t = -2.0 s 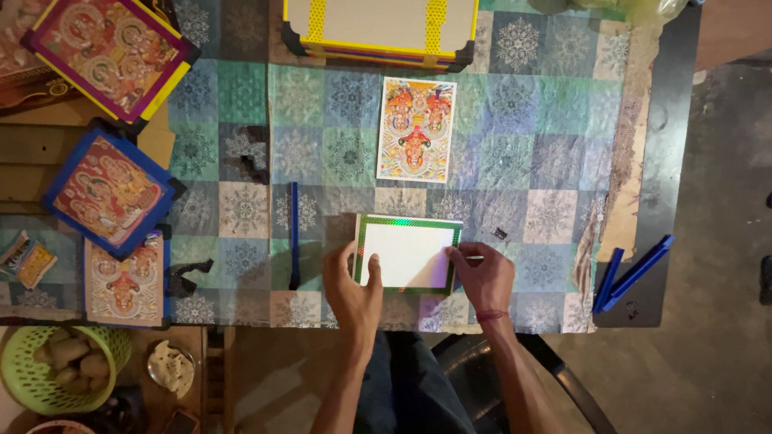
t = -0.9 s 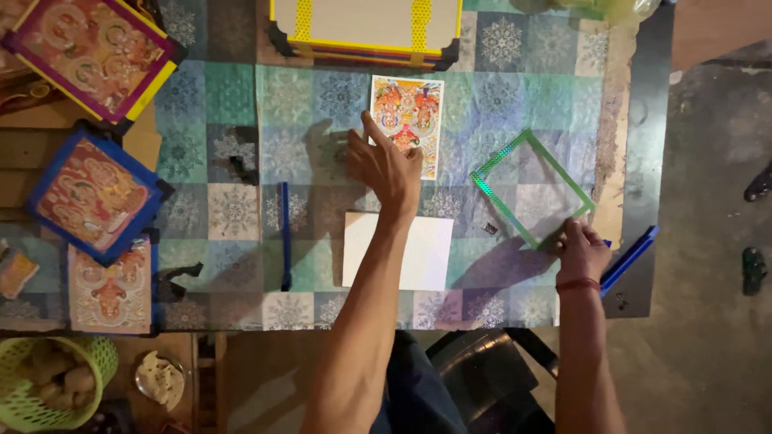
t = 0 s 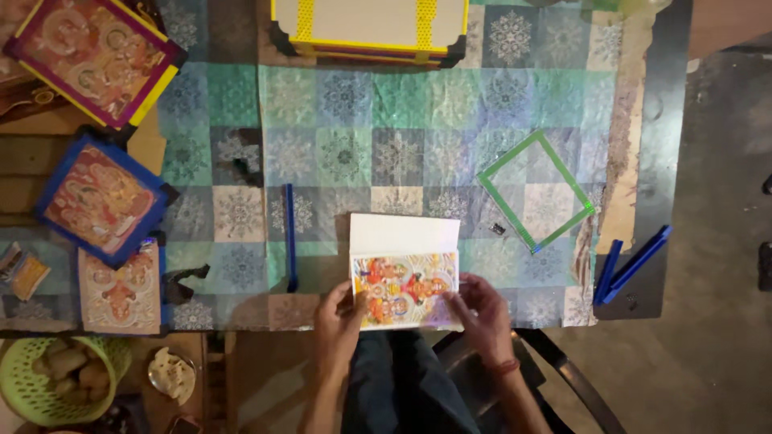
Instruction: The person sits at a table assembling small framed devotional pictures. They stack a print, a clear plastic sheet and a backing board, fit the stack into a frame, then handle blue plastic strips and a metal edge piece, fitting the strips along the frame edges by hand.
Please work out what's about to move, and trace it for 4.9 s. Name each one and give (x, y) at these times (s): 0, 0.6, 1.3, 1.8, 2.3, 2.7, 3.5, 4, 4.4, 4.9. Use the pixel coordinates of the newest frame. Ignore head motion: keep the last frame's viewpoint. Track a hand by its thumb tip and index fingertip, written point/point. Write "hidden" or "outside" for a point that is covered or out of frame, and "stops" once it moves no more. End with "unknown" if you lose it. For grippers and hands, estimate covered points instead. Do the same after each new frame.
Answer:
colourful devotional print: (405, 291) (405, 253) (403, 255) (390, 323) (355, 387) (398, 288) (402, 257) stops
white backing sheet: (404, 241) (404, 245) (403, 248) (390, 306) (352, 366) hidden hidden hidden hidden hidden
left hand: (362, 294)/(354, 281) (361, 254)/(331, 238) (360, 260)/(347, 250) (338, 331)/(329, 319) (308, 398)/(302, 383) (347, 292)/(338, 278) (358, 258)/(349, 247) stops
right hand: (451, 293)/(452, 284) (454, 260)/(468, 260) (443, 266)/(456, 256) (440, 339)/(452, 330) (408, 397)/(419, 383) (442, 304)/(451, 295) (443, 267)/(457, 258) stops

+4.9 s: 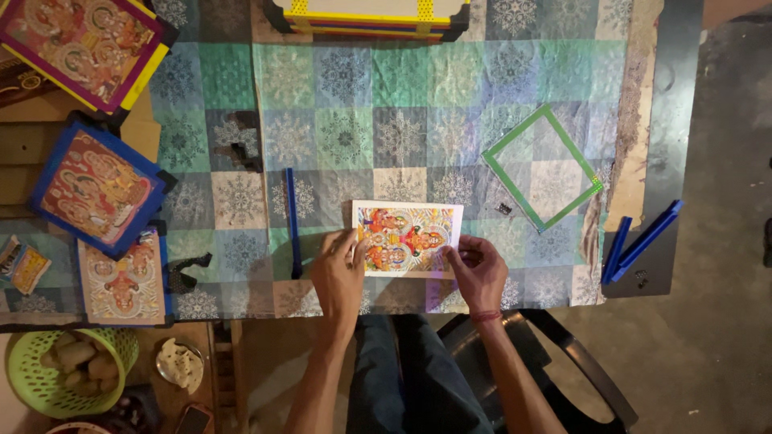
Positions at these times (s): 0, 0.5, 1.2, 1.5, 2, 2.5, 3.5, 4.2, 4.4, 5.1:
clear sheet with green border: (543, 168) (543, 168) (543, 168) (543, 168) (543, 168) (543, 168) (539, 154) (424, 237) (398, 275) (413, 265)
left hand: (364, 243)/(355, 231) (362, 243)/(356, 228) (361, 245)/(356, 229) (361, 243)/(355, 228) (364, 225)/(355, 208) (338, 237)/(326, 216) (318, 259)/(298, 234) (322, 187)/(402, 192) (324, 225)/(393, 216) (378, 251)/(382, 229)
right hand: (447, 248)/(462, 240) (447, 249)/(461, 240) (447, 250)/(461, 241) (446, 247)/(458, 239) (441, 224)/(455, 217) (500, 189)/(559, 155) (513, 192)/(575, 120) (445, 302)/(462, 193) (432, 329)/(427, 232) (460, 264)/(457, 261)

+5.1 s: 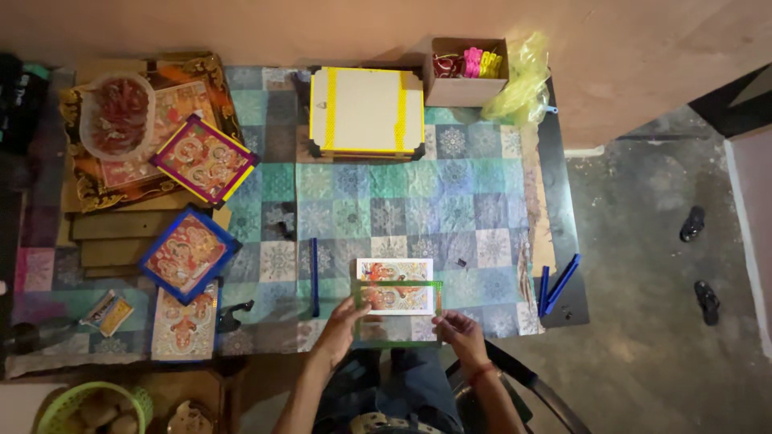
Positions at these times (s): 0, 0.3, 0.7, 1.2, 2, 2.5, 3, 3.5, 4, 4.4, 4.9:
clear sheet with green border: (399, 313) (398, 293) (397, 288) (395, 287) (395, 287) (396, 286) (395, 287) (395, 286) (393, 277) stops
left hand: (373, 304)/(375, 290) (363, 285)/(356, 278) (361, 279)/(356, 273) (357, 280)/(356, 273) (360, 280)/(356, 273) (359, 275)/(359, 270) (359, 275)/(357, 267) (359, 278)/(358, 268) (354, 266)/(356, 254) stops
right hand: (434, 313)/(432, 312) (431, 292)/(433, 288) (432, 286)/(435, 281) (431, 284)/(434, 281) (429, 283)/(433, 280) (427, 280)/(431, 278) (429, 281)/(432, 277) (428, 285)/(431, 280) (426, 274)/(430, 270) stops

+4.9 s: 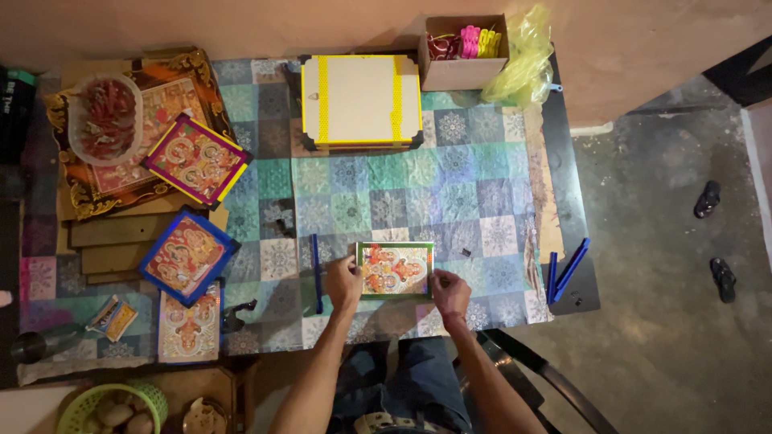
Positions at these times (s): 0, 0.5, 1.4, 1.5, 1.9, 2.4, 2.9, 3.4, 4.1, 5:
blue plastic edge strip: (571, 268) (571, 268) (571, 268) (571, 268) (571, 268) (571, 268) (571, 268) (571, 271) (553, 265) (423, 290)
left hand: (361, 260)/(354, 247) (412, 253)/(413, 234) (407, 247)/(402, 226) (387, 246)/(372, 228) (360, 271)/(352, 270) (360, 272)/(358, 268) (344, 277)/(338, 272) (327, 312)/(322, 303) (351, 301)/(348, 294) (394, 251)/(393, 237)
right hand: (430, 265)/(436, 261) (411, 299)/(396, 295) (423, 293)/(408, 296) (441, 291)/(434, 290) (429, 275)/(432, 270) (430, 272)/(431, 266) (511, 264)/(512, 269) (562, 269)/(572, 271) (538, 274)/(535, 272) (421, 303)/(427, 304)

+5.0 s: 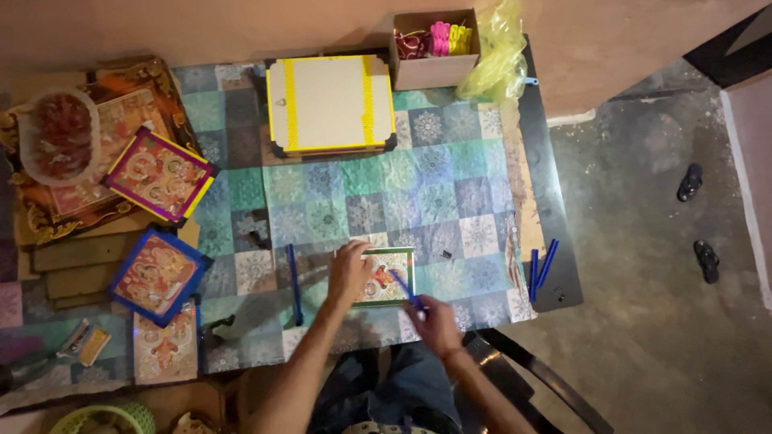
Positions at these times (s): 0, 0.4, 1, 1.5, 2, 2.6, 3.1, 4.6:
blue plastic edge strip: (407, 293) (368, 286) (373, 282) (372, 281) (383, 304) (451, 287) (450, 284) (440, 278)
left hand: (375, 255)/(373, 241) (379, 234)/(380, 227) (381, 243)/(382, 245) (378, 257)/(383, 253) (378, 257)/(378, 255) (371, 284)/(381, 273) (372, 277)/(380, 271) (372, 276)/(382, 270)
right hand: (405, 306)/(411, 306) (362, 290)/(367, 299) (361, 275)/(369, 288) (363, 277)/(375, 291) (389, 307)/(393, 304) (454, 293)/(452, 277) (454, 291)/(450, 275) (443, 284)/(438, 272)

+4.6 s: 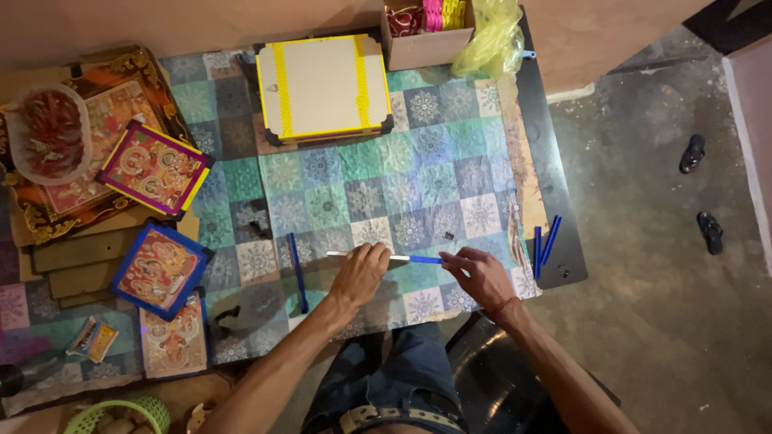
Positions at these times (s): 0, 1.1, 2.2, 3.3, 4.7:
clear sheet with green border: (375, 258) (375, 253) (367, 250) (359, 252) (392, 288)
white backing sheet: (375, 256) (375, 251) (367, 248) hidden (396, 308)
blue plastic edge strip: (442, 260) (422, 256) (418, 252) (363, 249) (387, 265)
left hand: (373, 262)/(383, 255) (364, 257)/(390, 235) (341, 256)/(343, 245) (347, 256)/(352, 242) (361, 270)/(361, 273)
right hand: (445, 266)/(439, 255) (417, 265)/(415, 251) (416, 258)/(413, 249) (377, 259)/(373, 231) (416, 277)/(404, 281)

